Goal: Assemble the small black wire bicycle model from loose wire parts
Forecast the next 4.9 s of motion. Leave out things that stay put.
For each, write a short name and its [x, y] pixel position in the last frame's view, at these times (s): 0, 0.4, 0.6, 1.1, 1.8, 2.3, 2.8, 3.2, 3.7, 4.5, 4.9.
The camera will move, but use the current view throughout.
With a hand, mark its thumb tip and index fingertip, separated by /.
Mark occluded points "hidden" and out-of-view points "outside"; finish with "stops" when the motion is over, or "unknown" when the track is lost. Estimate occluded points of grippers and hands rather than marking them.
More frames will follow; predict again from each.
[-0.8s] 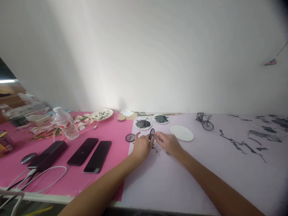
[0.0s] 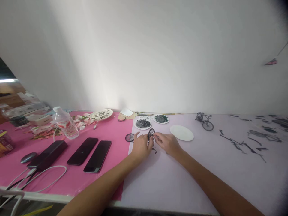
black miniature bicycle frame with one wheel: [151, 139] [152, 139] [151, 139] [151, 139] [150, 136] [148, 131] [145, 130] [144, 131] [141, 130] [125, 132] [128, 134]
left hand: [152, 137]/[152, 141] [151, 137]/[151, 142] [151, 137]/[150, 143] [151, 137]/[153, 141] [150, 136]/[151, 138] [147, 131]/[147, 134] [145, 127]/[146, 128] [143, 125]/[143, 129] [139, 123]/[140, 128] [130, 125]/[130, 127] [129, 127]/[128, 130]
right hand: [156, 137]/[154, 136] [155, 137]/[153, 137] [155, 137]/[153, 137] [155, 137]/[154, 135] [155, 136]/[154, 135] [164, 134]/[165, 135] [168, 133]/[165, 134] [170, 129]/[166, 131] [166, 133]/[164, 131] [161, 143]/[164, 145] [162, 146]/[162, 143]

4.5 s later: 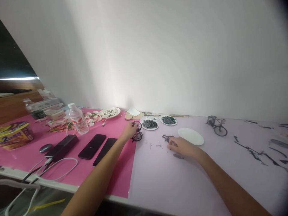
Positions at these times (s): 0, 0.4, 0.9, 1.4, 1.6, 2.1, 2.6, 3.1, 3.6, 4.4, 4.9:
black miniature bicycle frame with one wheel: [135, 131] [137, 134] [139, 136] [142, 138] stops
left hand: [137, 125]/[137, 127] [136, 126]/[135, 129] [136, 130]/[134, 127] [137, 128]/[135, 126] [137, 125]/[139, 123] [158, 140]/[162, 140] [158, 139]/[159, 141] [156, 137]/[159, 138] [157, 138]/[160, 138] stops
right hand: [168, 145]/[172, 148] [170, 148]/[169, 145] [172, 150]/[170, 148] [178, 143]/[174, 142] [176, 138]/[172, 136] [162, 141]/[161, 142] [164, 142]/[163, 141] [165, 148]/[164, 149] [164, 148]/[162, 150] [163, 146]/[162, 148] [164, 146]/[163, 147]

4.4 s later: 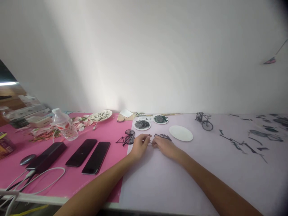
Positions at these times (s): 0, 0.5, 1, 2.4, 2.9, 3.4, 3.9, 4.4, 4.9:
small black crank piece: [150, 137] [150, 137] [150, 137] [152, 137] [156, 142] [154, 145] [155, 143] stops
left hand: [150, 137]/[151, 136] [150, 137]/[152, 137] [150, 138]/[152, 138] [153, 137]/[153, 139] [156, 139]/[157, 142] [156, 139]/[158, 142] [155, 139]/[157, 143] [155, 141]/[157, 142] [155, 143]/[158, 145]
right hand: [155, 145]/[154, 147] [155, 145]/[154, 146] [155, 145]/[155, 146] [157, 136]/[156, 138] [155, 135]/[155, 138] [155, 135]/[155, 138] [158, 137]/[156, 139] stops

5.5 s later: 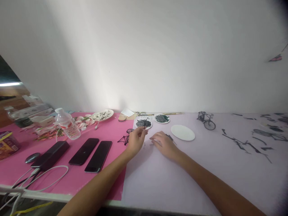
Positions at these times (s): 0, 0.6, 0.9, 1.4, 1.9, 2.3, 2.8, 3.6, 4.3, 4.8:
left hand: [146, 130]/[146, 129] [145, 129]/[146, 128] [145, 129]/[146, 128] [144, 128]/[146, 127] [145, 128]/[146, 128] [145, 129]/[147, 128] [144, 129]/[146, 128] [143, 127]/[143, 127] [152, 132]/[150, 134] [152, 132]/[151, 134]
right hand: [153, 140]/[149, 140] [148, 148]/[145, 147] [150, 146]/[146, 146] [151, 147]/[148, 142] [151, 147]/[144, 144] [151, 147]/[143, 142] [151, 147]/[144, 144] [148, 145]/[148, 148] [157, 134]/[155, 136] [158, 134]/[156, 135]

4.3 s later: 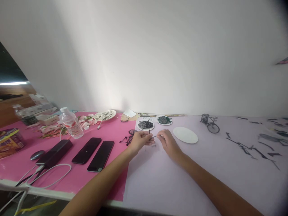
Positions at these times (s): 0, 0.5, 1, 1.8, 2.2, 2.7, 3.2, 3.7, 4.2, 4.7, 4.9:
small black crank piece: [149, 133] [151, 133] [151, 134] [151, 134] [151, 133] [151, 133] [153, 134] [158, 139] stops
left hand: [155, 133]/[152, 135] [155, 134]/[153, 136] [155, 134]/[155, 136] [154, 133]/[154, 136] [154, 133]/[155, 136] [154, 133]/[153, 135] [156, 135]/[154, 135] [157, 142]/[160, 139] [158, 143]/[161, 141] stops

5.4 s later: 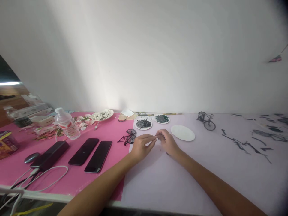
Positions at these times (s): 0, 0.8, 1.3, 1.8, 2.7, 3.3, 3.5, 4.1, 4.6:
tiny black pedal piece: hidden hidden hidden hidden [169, 133] [170, 128] [171, 126] [158, 134] [158, 134]
left hand: [156, 141]/[160, 137] [156, 142]/[161, 139] [156, 141]/[158, 140] [157, 143]/[158, 142] [158, 144]/[160, 143] [155, 141]/[156, 140] [154, 139]/[154, 139] [154, 137]/[152, 137] [153, 137]/[152, 137]
right hand: [159, 134]/[157, 136] [161, 136]/[158, 138] [166, 131]/[163, 132] [173, 137]/[170, 136] [173, 137]/[172, 138] [170, 129]/[172, 130] [167, 125]/[169, 128] [160, 130]/[160, 132] [159, 131]/[159, 132]

